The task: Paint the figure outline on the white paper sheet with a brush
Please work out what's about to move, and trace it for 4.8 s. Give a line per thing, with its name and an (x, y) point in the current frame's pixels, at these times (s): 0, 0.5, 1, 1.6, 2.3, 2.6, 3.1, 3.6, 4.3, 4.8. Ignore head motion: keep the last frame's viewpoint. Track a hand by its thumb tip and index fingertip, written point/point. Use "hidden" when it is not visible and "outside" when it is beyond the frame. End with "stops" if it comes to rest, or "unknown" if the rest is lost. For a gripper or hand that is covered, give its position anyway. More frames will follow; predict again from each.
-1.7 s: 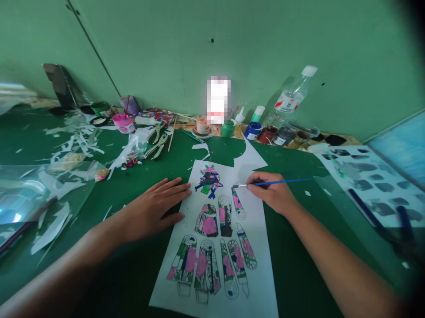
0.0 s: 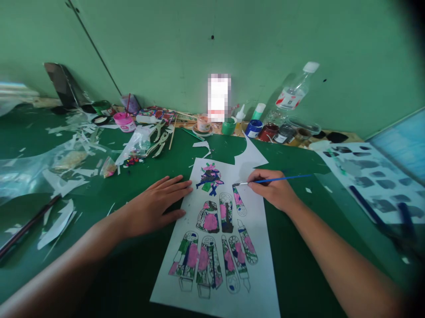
blue paintbrush: (272, 180) (276, 178) (318, 205) (272, 217) (266, 215) stops
white paper sheet with painted figure: (216, 233) (219, 229) (218, 208) stops
right hand: (250, 184)/(249, 186) (251, 179)/(252, 179) (271, 195)/(268, 187) (241, 217)/(243, 217) stops

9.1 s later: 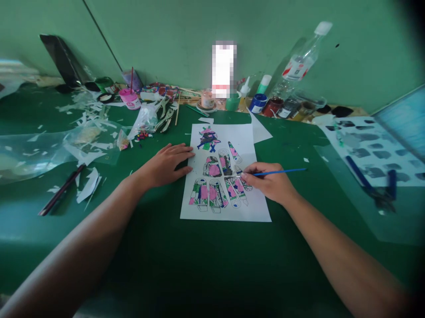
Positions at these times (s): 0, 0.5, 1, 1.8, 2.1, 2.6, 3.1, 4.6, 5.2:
blue paintbrush: (266, 173) (266, 174) (268, 174) (272, 173) (275, 170) (279, 169) (282, 169) (286, 167) (275, 171)
left hand: (192, 169)/(195, 155) (191, 169)/(195, 155) (191, 169)/(195, 154) (189, 185)/(196, 156) (192, 177)/(195, 156) (189, 165)/(193, 148) (181, 150)/(185, 144) (191, 167)/(199, 163) (190, 168)/(199, 164)
right hand: (243, 176)/(243, 179) (241, 176)/(242, 178) (243, 176)/(244, 179) (246, 171)/(248, 176) (248, 168)/(249, 172) (253, 163)/(253, 168) (256, 163)/(255, 171) (259, 159)/(260, 157) (249, 169)/(250, 170)

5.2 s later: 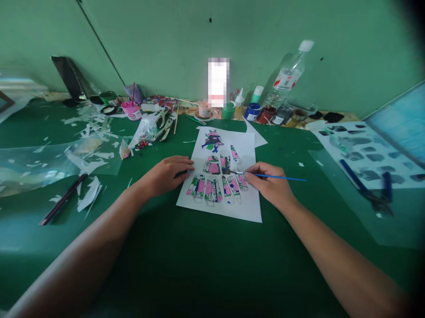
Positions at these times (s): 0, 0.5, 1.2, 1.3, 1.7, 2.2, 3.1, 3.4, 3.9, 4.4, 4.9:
blue paintbrush: (269, 176) (268, 176) (271, 174) (272, 173) (276, 173) (278, 174) (262, 197) (245, 201) (244, 198) stops
left hand: (188, 174)/(196, 171) (189, 174)/(197, 171) (188, 175)/(197, 171) (188, 174)/(196, 171) (172, 155)/(182, 153) (184, 169)/(193, 153) (200, 184)/(200, 168) (198, 190)/(200, 169) stops
right hand: (244, 174)/(245, 176) (244, 175)/(244, 176) (249, 169)/(250, 171) (251, 167)/(253, 169) (255, 165)/(256, 166) (255, 165)/(257, 165) (237, 189)/(233, 185) (226, 198)/(225, 197) stops

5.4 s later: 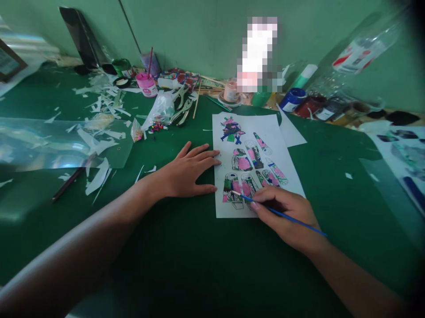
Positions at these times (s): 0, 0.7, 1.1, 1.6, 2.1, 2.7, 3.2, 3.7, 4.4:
blue paintbrush: (278, 213) (286, 209) (285, 200) stops
right hand: (254, 205)/(253, 206) (259, 200)/(254, 194) (255, 197)/(250, 193) stops

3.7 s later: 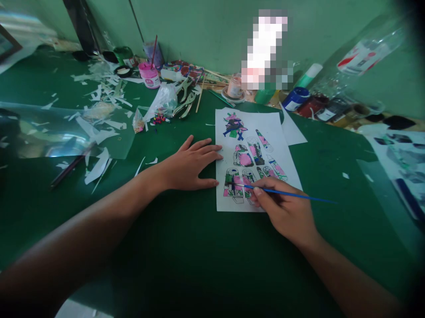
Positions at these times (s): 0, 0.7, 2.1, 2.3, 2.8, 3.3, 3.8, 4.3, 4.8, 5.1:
blue paintbrush: (284, 193) (285, 194) (283, 195) (283, 195) (282, 195) (284, 194) (283, 194) (297, 205) (286, 209) (285, 208)
right hand: (254, 188)/(249, 187) (255, 190)/(250, 190) (253, 191)/(248, 191) (252, 193)/(247, 191) (251, 192)/(245, 190) (254, 191)/(249, 192) (253, 192)/(249, 192) (265, 190)/(261, 184) (249, 195)/(250, 194) (248, 194)/(247, 192)

